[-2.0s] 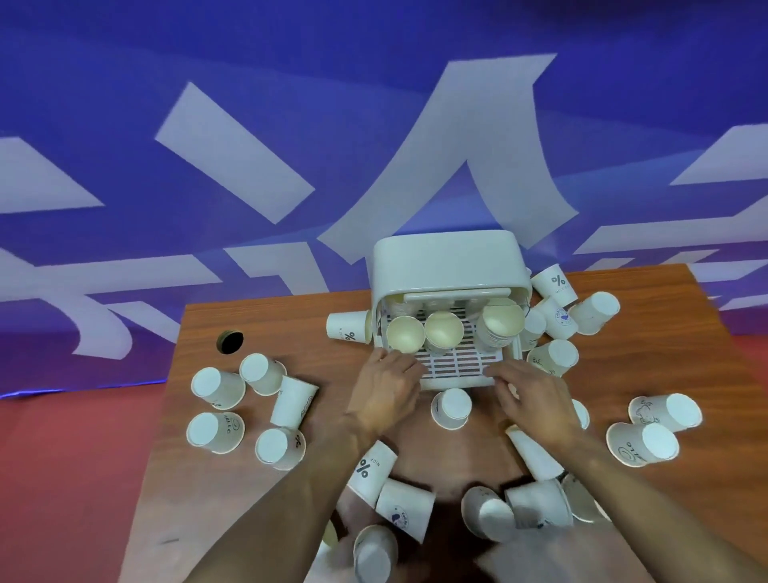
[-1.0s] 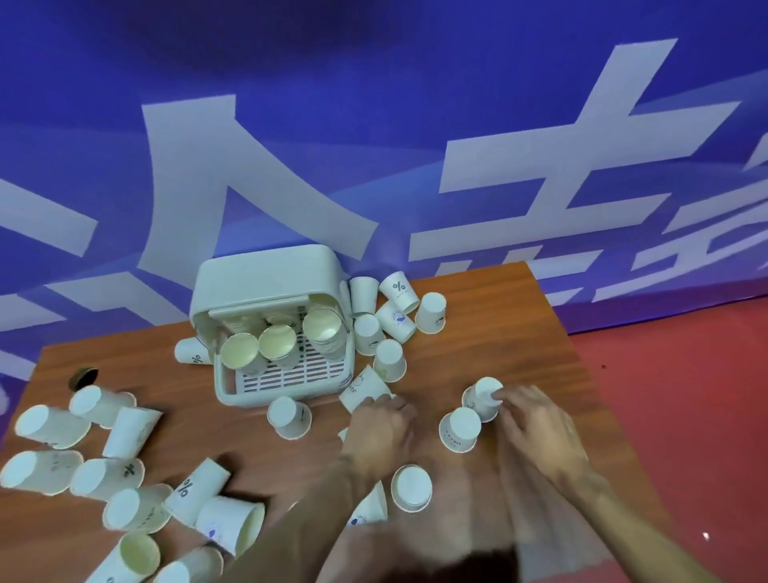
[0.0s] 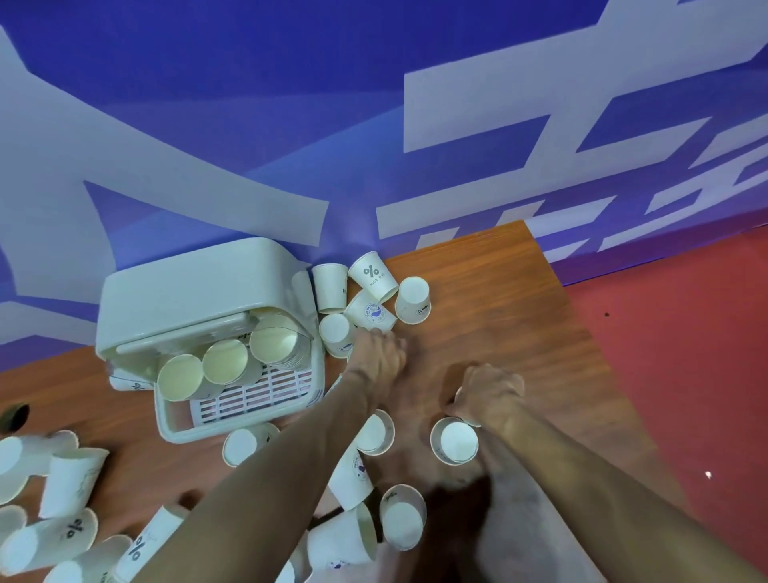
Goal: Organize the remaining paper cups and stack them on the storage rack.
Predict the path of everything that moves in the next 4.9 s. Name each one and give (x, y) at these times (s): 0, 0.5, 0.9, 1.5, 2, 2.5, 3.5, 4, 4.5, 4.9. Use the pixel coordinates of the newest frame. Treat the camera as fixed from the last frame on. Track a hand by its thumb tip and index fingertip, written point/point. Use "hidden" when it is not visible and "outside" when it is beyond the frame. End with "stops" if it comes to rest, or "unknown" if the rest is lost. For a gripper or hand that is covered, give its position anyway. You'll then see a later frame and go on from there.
white paper cup with dark print: (464, 403) (455, 374) (459, 373) (481, 353) (335, 381) (221, 410) (217, 366) (232, 370) (233, 361) (245, 358)
white paper cup with green mark: (373, 346) (382, 331) (431, 355) (418, 351) (254, 401) (96, 469) (140, 394) (169, 381) (176, 380) (188, 379)
right hand: (443, 388)/(464, 375) (451, 376)/(460, 350) (455, 390)/(463, 356) (482, 394)/(488, 394) (342, 431)/(334, 431) (217, 457)/(212, 459) (195, 396)/(197, 402) (213, 396)/(214, 403) (213, 393)/(208, 392) (228, 379)/(234, 387)

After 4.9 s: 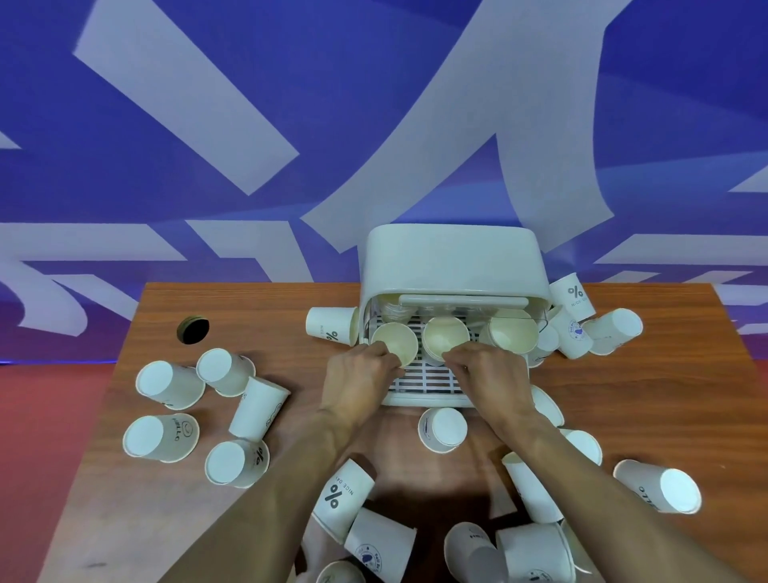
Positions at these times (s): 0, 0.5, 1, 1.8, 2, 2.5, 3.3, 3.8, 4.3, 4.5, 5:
white paper cup with faint print: (546, 408) (546, 408) (546, 408) (546, 408) (560, 436) (550, 424) (552, 390) (561, 382) (547, 388) (517, 382) (413, 371)
white paper cup with dark print: (581, 447) (581, 447) (581, 447) (581, 447) (581, 447) (575, 452) (596, 417) (599, 435) (597, 390) (576, 383) (508, 386)
left hand: (398, 364)/(391, 369) (409, 369)/(405, 355) (568, 393)/(556, 386) (598, 400)/(599, 398) (590, 402)/(589, 400) (566, 424)/(562, 410) (575, 408)/(562, 398) (591, 400)/(575, 396) (603, 439)/(555, 432) (550, 421)/(527, 427) (448, 417)/(419, 414)
right hand: (456, 356)/(453, 366) (456, 366)/(452, 351) (687, 444)/(680, 429) (721, 453)/(704, 439) (684, 459)/(664, 445) (597, 478)/(589, 439) (622, 412)/(641, 411) (630, 413)/(631, 421) (629, 423)/(627, 420) (613, 428)/(613, 421) (537, 428)/(533, 420)

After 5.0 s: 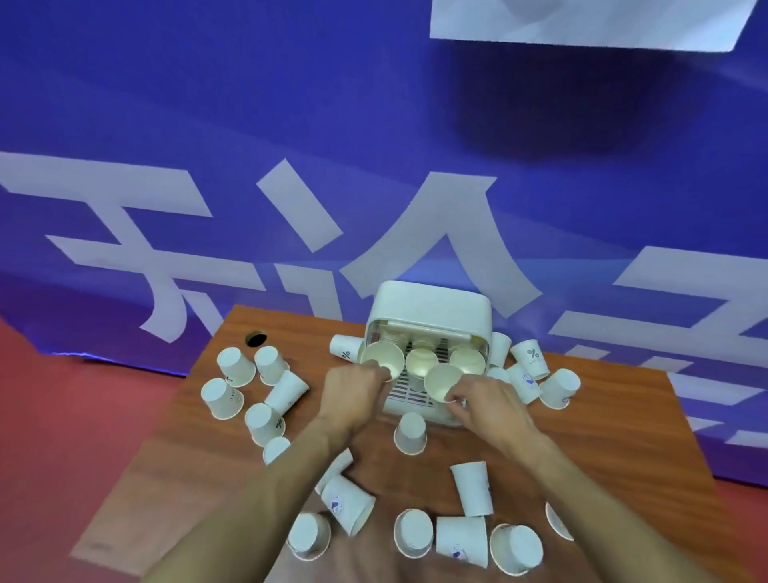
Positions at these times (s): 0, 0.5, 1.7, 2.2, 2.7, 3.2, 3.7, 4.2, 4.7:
white paper cup with dark print: (444, 385) (431, 372) (432, 365) (422, 374) (422, 371) stops
left hand: (393, 380)/(379, 381) (381, 374)/(370, 378) (369, 382)/(370, 381) (381, 373)/(375, 377) (383, 376)/(377, 378) (386, 372)/(378, 375) (391, 369)/(392, 369) (468, 394)/(463, 392) (509, 386)/(507, 387)
right hand: (448, 401)/(450, 400) (434, 388)/(435, 387) (436, 385)/(434, 385) (424, 388)/(424, 390) (418, 380)/(420, 382) (420, 378)/(420, 385) (432, 388)/(424, 379) (550, 447)/(543, 433) (589, 455)/(584, 445)

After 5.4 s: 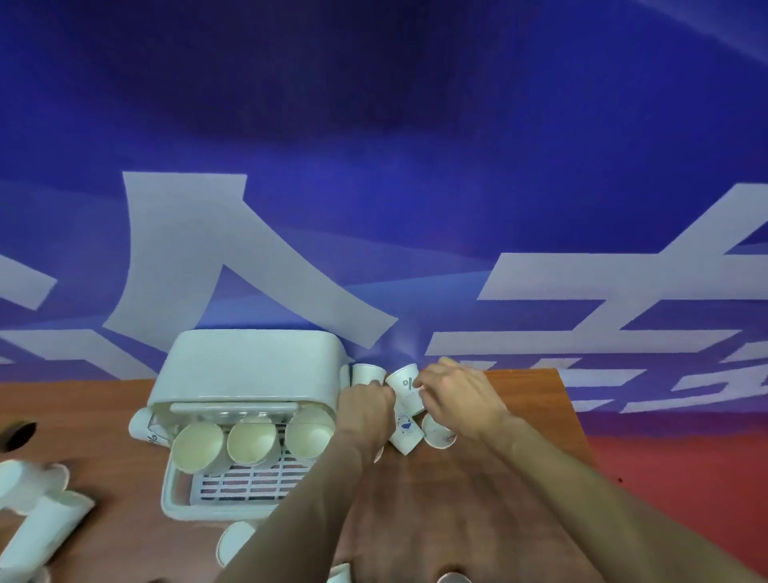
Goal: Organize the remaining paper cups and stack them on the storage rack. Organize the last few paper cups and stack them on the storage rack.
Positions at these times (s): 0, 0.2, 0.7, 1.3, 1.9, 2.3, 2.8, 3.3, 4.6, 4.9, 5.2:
white paper cup with blue logo: (406, 434) (406, 434) (412, 436) (406, 429) (398, 392) (337, 439) (195, 479) (146, 461) (157, 453) stops
white paper cup with percent sign: (406, 387) (402, 390) (403, 389) (420, 405) (427, 378) (390, 409) (287, 457) (243, 464) (218, 457) (221, 467) (223, 466)
left hand: (381, 402)/(385, 396) (380, 401)/(386, 396) (392, 402)/(396, 395) (389, 403)/(387, 393) (403, 409)/(400, 403) (343, 476)/(334, 467) (189, 529)/(166, 537) (125, 517)/(102, 520) (129, 501)/(111, 508) (128, 488)/(120, 501) (133, 506)/(117, 511)
right hand: (424, 388)/(416, 382) (415, 379)/(404, 370) (416, 379)/(402, 362) (412, 383)/(402, 380) (435, 387)/(436, 388) (392, 449)/(392, 444) (281, 512)/(279, 503) (225, 511)/(225, 504) (205, 509)/(199, 509) (211, 521)/(213, 520) (219, 523)/(213, 524)

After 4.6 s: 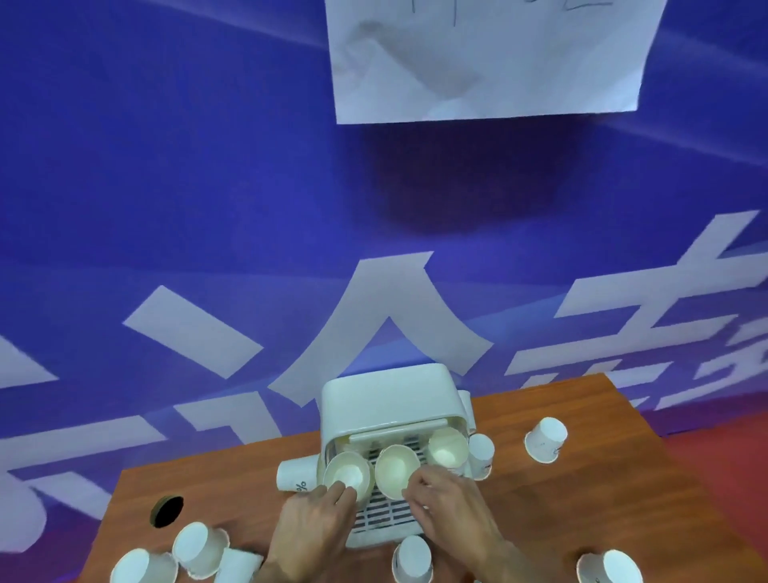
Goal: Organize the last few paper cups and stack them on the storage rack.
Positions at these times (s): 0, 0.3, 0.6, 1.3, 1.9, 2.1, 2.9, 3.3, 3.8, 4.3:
left hand: (343, 516)/(338, 520) (347, 502)/(342, 514) (354, 517)/(345, 521) (353, 516)/(346, 525) (356, 498)/(341, 516) (355, 506)/(343, 518) (367, 496)/(357, 501) (360, 524)/(352, 516) (433, 522)/(415, 521) (572, 521)/(556, 509)
right hand: (412, 507)/(410, 507) (421, 515)/(425, 512) (427, 516)/(427, 515) (424, 507)/(418, 504) (416, 503)/(410, 497) (417, 501)/(411, 493) (397, 494)/(397, 492) (410, 479)/(404, 472) (487, 539)/(480, 529) (651, 571)/(646, 564)

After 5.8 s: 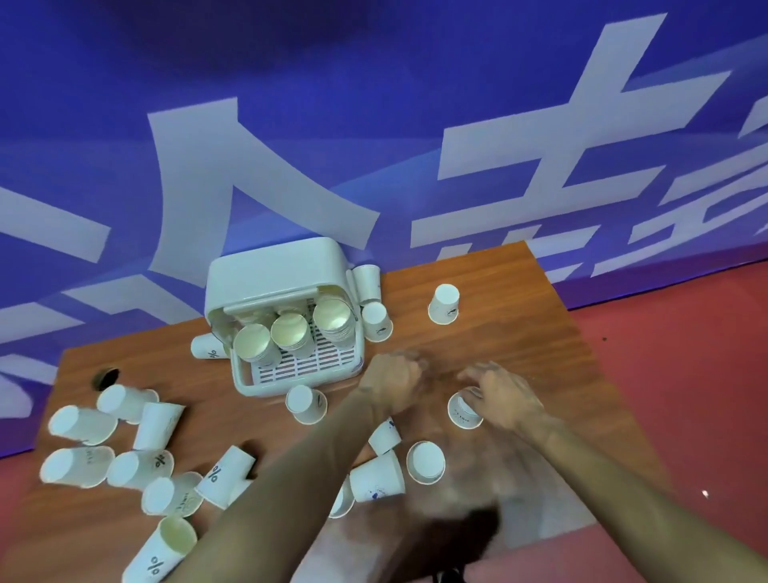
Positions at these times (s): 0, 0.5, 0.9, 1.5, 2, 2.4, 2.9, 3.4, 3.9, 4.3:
white paper cup with blue logo: (444, 304) (444, 304) (444, 304) (438, 309) (445, 324) (449, 343) (454, 341) (458, 326) (439, 345) (419, 350)
white paper cup with dark print: (466, 409) (466, 409) (466, 409) (466, 409) (466, 412) (462, 414) (455, 385) (437, 362) (396, 365) (354, 370)
left hand: (424, 376)/(422, 367) (406, 357)/(405, 344) (388, 343)/(397, 333) (469, 365)/(448, 364) (492, 385)/(462, 384) (471, 405)/(477, 393) (452, 401)/(444, 377) (417, 378)/(432, 375) (385, 394)/(383, 401) (348, 397)/(347, 390)
right hand: (463, 387)/(459, 375) (461, 331)/(454, 324) (450, 300)/(442, 297) (435, 309)/(444, 290) (431, 310)/(453, 298) (443, 348)/(440, 325) (441, 340)/(452, 323) (465, 340)/(463, 333) (445, 357)/(444, 350) (425, 366)/(424, 358)

